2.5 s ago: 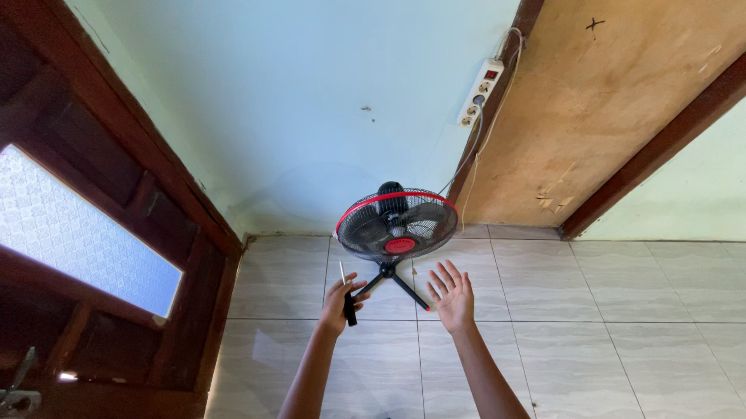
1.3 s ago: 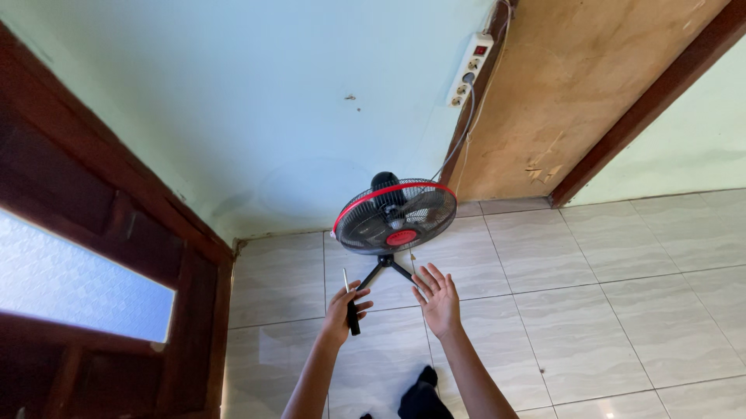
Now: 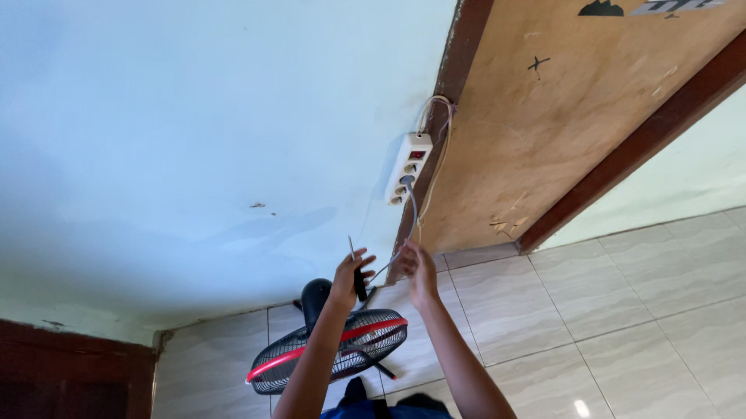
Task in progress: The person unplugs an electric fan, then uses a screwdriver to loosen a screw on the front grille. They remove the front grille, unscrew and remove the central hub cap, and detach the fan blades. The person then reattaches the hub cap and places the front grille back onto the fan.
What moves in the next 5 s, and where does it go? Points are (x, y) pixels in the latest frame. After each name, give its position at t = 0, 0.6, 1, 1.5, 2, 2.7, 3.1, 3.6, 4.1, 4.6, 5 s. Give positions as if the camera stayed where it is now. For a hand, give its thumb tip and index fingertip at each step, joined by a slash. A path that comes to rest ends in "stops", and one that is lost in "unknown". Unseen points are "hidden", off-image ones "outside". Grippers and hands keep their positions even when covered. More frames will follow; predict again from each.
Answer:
black-handled screwdriver: (358, 277) (390, 208) (396, 210) (380, 193) (390, 196) (391, 199) (382, 195) (375, 195) (384, 210) (292, 237) (297, 254)
gray fan plug with cord: (407, 182) (406, 182) (410, 183) (408, 187) (411, 183) (408, 184) (404, 188) (406, 188) (398, 200) (302, 228) (305, 247)
white power strip: (408, 170) (407, 170) (407, 170) (410, 169) (411, 170) (407, 173) (400, 170) (401, 167) (409, 155) stops
left hand: (359, 258)/(365, 250) (398, 182)/(385, 192) (404, 181)/(397, 193) (400, 194)/(382, 181) (403, 191)/(396, 183) (403, 193)/(398, 185) (396, 190)/(391, 180) (391, 198)/(380, 176) (398, 210)/(400, 199) (308, 235)/(305, 228) (311, 251)/(309, 250)
right hand: (417, 246)/(406, 242) (406, 184)/(408, 191) (403, 184)/(405, 191) (406, 189)/(409, 197) (408, 187)/(411, 191) (408, 190)/(412, 195) (409, 193)/(412, 199) (406, 193)/(409, 195) (398, 204)/(402, 216) (373, 227)/(374, 232) (331, 241)/(335, 246)

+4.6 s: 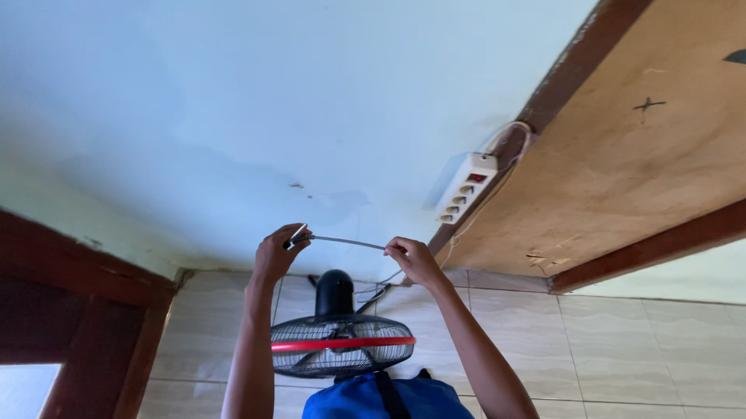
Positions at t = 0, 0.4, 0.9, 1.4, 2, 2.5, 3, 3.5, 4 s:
black-handled screwdriver: (290, 241) (293, 261) (293, 290) (293, 279) (261, 326) (194, 398) (191, 407) (212, 384) (229, 383)
gray fan plug with cord: (302, 237) (304, 257) (298, 290) (301, 305) hidden hidden hidden hidden hidden
left hand: (309, 243)/(307, 233) (309, 260)/(308, 257) (303, 293)/(304, 289) (301, 275)/(307, 278) (255, 305)/(268, 310) (186, 370)/(200, 374) (169, 395)/(181, 383) (204, 376)/(201, 371) (230, 376)/(228, 372)
right hand: (387, 250)/(387, 255) (335, 254)/(338, 259) (334, 278)/(338, 279) (329, 289)/(328, 287) (266, 339)/(274, 325) (194, 415)/(200, 390) outside/(202, 406) (208, 403)/(206, 395) (226, 401)/(221, 399)

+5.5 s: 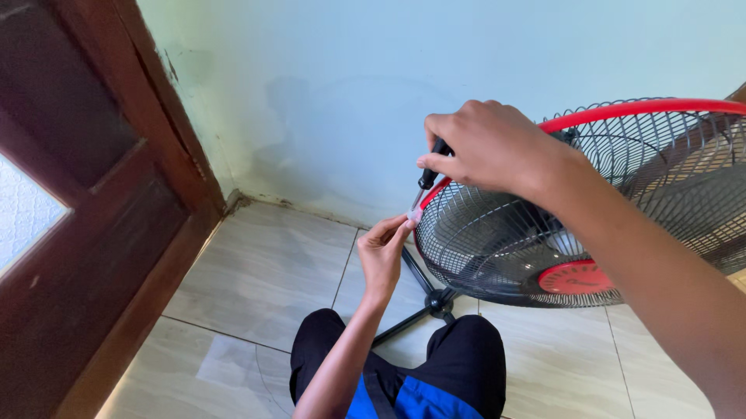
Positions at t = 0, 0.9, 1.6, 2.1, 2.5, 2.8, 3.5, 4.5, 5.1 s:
black-handled screwdriver: (430, 173) (429, 169) (427, 169) (422, 169) (420, 170) (412, 172) (419, 169) stops
right hand: (427, 166)/(447, 150) (421, 158)/(446, 147) (421, 157)/(438, 155) (419, 156)/(423, 156) (408, 158)/(433, 151) (419, 175)/(409, 166) (425, 167)/(417, 161) (415, 162)/(431, 155) (421, 160)/(429, 150)

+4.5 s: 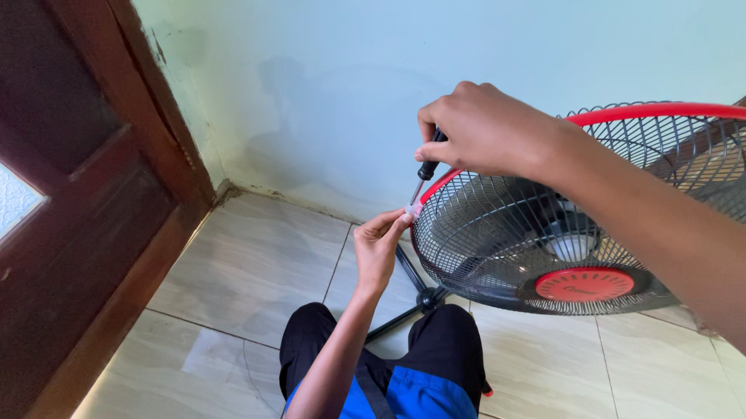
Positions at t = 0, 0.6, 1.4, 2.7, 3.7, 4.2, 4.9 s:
right hand: (424, 157)/(441, 151) (430, 156)/(439, 146) (428, 161)/(428, 144) (424, 144)/(433, 136) (439, 160)/(436, 138) (430, 160)/(425, 144) (417, 158)/(426, 136)

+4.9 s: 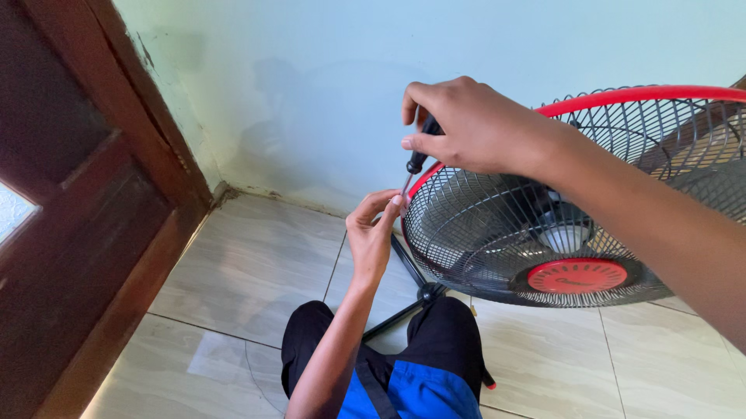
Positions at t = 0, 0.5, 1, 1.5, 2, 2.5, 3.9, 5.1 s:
black-handled screwdriver: (417, 158) (412, 157) (410, 156) (412, 149) (401, 123) (406, 116) (417, 121) (414, 124)
left hand: (399, 199)/(402, 193) (398, 201)/(402, 194) (398, 200)/(402, 193) (400, 196)/(402, 188) (395, 190)/(397, 183) (394, 184)/(395, 174) (398, 172)/(399, 166) (401, 185)/(402, 175)
right hand: (406, 144)/(415, 122) (409, 150)/(419, 123) (420, 145)/(416, 131) (410, 143)/(407, 119) (405, 121)/(402, 108) (399, 121)/(404, 101) (429, 124)/(429, 106) (419, 130)/(422, 113)

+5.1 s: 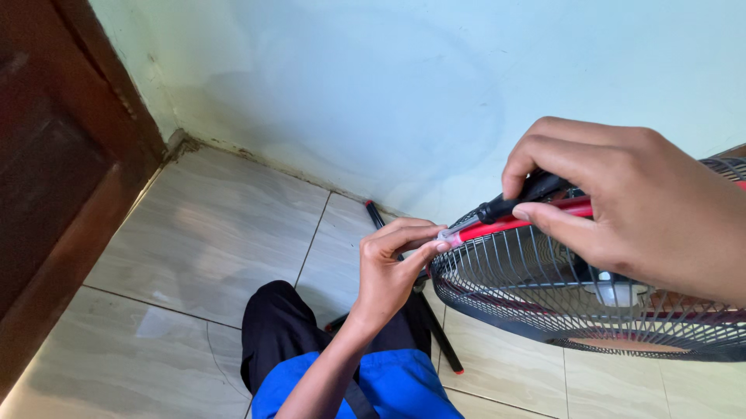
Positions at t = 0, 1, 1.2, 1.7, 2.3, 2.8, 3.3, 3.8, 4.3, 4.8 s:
black-handled screwdriver: (504, 206) (514, 201) (515, 203) (504, 201) (502, 200) (507, 202) (504, 198) (505, 194) (514, 192) (511, 195)
right hand: (513, 220)/(516, 189) (524, 209)/(534, 183) (526, 212)/(529, 183) (546, 207)/(534, 192) (529, 205)/(516, 182) (522, 204)/(522, 177) (521, 204)/(517, 167) (533, 186)/(523, 172) (542, 193)/(540, 170) (546, 195)/(535, 185)

